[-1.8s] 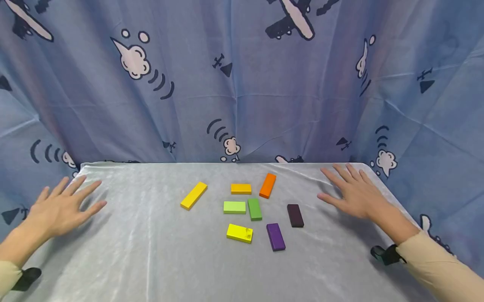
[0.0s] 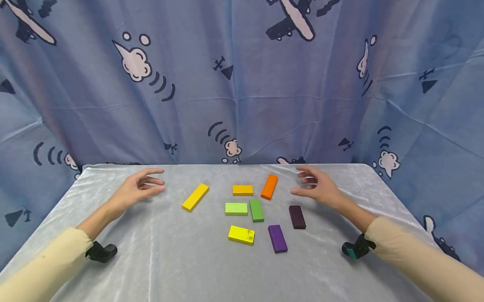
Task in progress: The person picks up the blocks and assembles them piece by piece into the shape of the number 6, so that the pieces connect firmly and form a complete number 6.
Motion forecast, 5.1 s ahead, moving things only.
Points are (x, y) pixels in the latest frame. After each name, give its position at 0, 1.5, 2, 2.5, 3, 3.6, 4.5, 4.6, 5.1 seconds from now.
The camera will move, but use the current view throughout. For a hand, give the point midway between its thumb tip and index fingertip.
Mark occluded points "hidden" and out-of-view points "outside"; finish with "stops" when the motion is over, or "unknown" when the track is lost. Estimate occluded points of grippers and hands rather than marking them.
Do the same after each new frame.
orange block: (269, 187) (269, 187) (269, 187) (269, 186) (269, 186) (269, 180) (260, 171) (258, 171) (246, 170)
left hand: (172, 179) (197, 191) (200, 192) (203, 194) stops
right hand: (302, 178) (280, 184) (278, 185) (277, 185) (278, 185) (278, 177) (269, 170) (267, 170) (255, 169)

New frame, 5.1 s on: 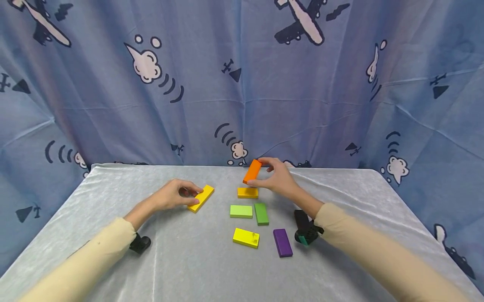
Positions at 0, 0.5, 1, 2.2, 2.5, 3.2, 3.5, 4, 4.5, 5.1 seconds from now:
orange block: (253, 172) (242, 171) (232, 171) (223, 174) (220, 175) (219, 174) (219, 176) stops
right hand: (261, 172) (250, 170) (241, 170) (232, 172) (230, 173) (228, 171) (229, 172) stops

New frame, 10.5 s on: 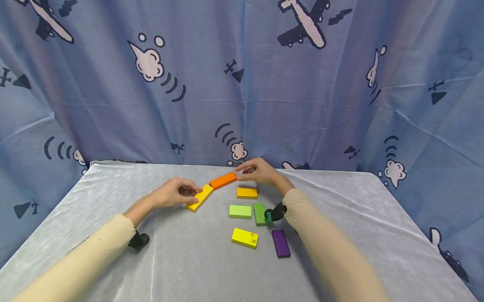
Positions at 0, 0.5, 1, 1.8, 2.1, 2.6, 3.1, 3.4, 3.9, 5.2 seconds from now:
light green block: (240, 211) (240, 211) (240, 211) (240, 211) (240, 211) (240, 211) (240, 211) (240, 211) (240, 210) (229, 204)
right hand: (245, 175) (257, 175) (264, 181) (271, 195) (270, 199) (261, 206) (253, 211) (250, 213) (250, 210) (238, 206)

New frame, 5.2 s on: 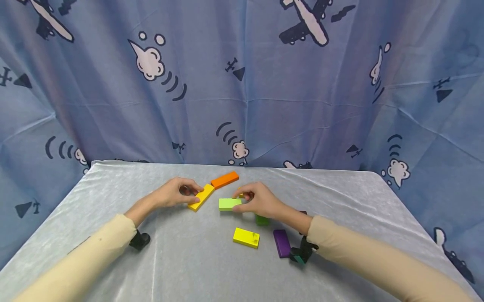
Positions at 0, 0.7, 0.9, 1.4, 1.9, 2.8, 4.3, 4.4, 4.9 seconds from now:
light green block: (231, 204) (219, 207) (216, 209) (212, 211) (210, 213) stops
right hand: (240, 205) (229, 206) (226, 208) (222, 210) (220, 212) (216, 213) (251, 216) (253, 217) (257, 229)

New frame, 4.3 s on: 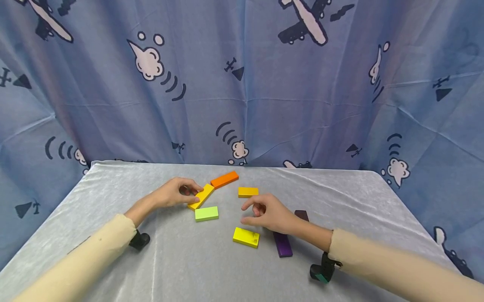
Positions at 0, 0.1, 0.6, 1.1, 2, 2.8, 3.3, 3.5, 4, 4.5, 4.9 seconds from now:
bright yellow block with a mark: (246, 237) (246, 237) (246, 237) (246, 237) (245, 236) (242, 233) (239, 224) (238, 222) (236, 218) (235, 215) (234, 214)
right hand: (250, 216) (252, 217) (257, 228) (255, 238) (250, 238) (247, 235) (244, 226) (243, 224) (242, 219) (239, 216) (238, 214)

